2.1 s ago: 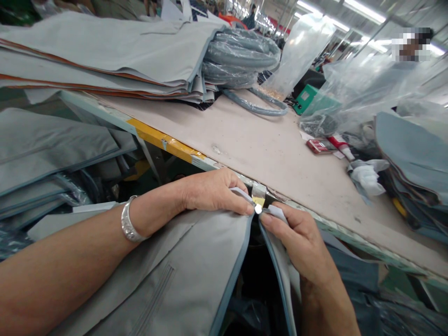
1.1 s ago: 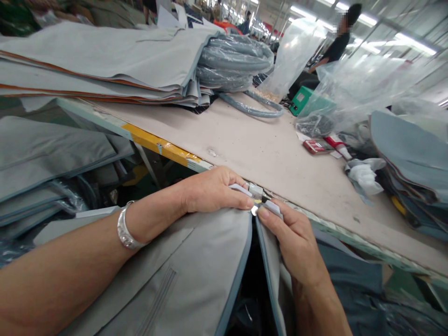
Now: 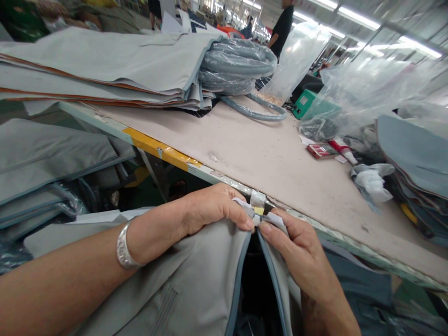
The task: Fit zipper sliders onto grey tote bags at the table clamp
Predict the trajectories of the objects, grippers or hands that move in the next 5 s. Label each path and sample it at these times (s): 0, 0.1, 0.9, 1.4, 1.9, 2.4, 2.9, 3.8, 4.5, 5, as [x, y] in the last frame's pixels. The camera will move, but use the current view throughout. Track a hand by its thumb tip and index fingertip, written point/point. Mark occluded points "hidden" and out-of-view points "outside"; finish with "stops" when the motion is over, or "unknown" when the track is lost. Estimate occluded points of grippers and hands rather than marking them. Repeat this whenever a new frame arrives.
left hand: [255, 231]/[254, 225] [253, 231]/[254, 226] [258, 232]/[249, 225] [254, 235]/[250, 226] [251, 235]/[248, 227] [257, 232]/[246, 223] [258, 229]/[244, 224] stops
right hand: [261, 222]/[265, 238] [260, 223]/[263, 238] [260, 225]/[268, 241] [259, 226]/[265, 239] [260, 228]/[265, 240] [259, 226]/[263, 238] [261, 224]/[263, 237] [260, 225]/[261, 237] [261, 223]/[260, 234] [262, 223]/[253, 225]

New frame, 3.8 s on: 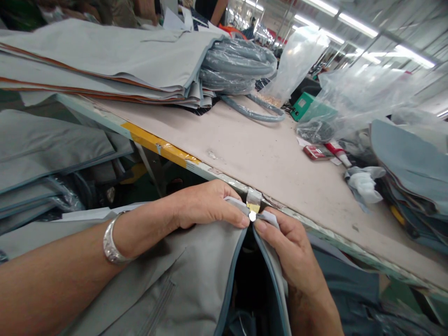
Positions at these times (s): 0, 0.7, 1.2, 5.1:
right hand: [255, 221]/[256, 233] [256, 220]/[255, 230] [257, 219]/[249, 221] unknown

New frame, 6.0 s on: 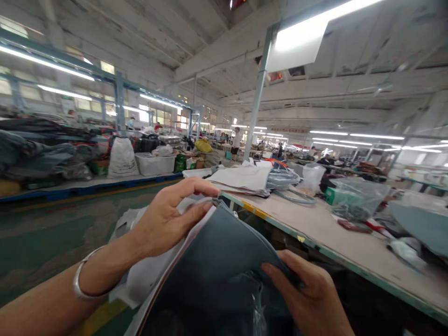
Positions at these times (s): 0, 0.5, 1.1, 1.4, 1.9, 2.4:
grey tote bag with blue zipper: [214, 275] [216, 297] [191, 290] [182, 294] [195, 280] [193, 277]
silver zipper slider: [225, 232] [210, 240] [186, 234] [179, 230] [203, 222] [216, 222]
right hand: [267, 264]/[264, 273] [252, 270]/[251, 275] [238, 257]/[235, 264] [233, 257]/[230, 267] [225, 232]/[218, 246] [224, 222]/[229, 241]

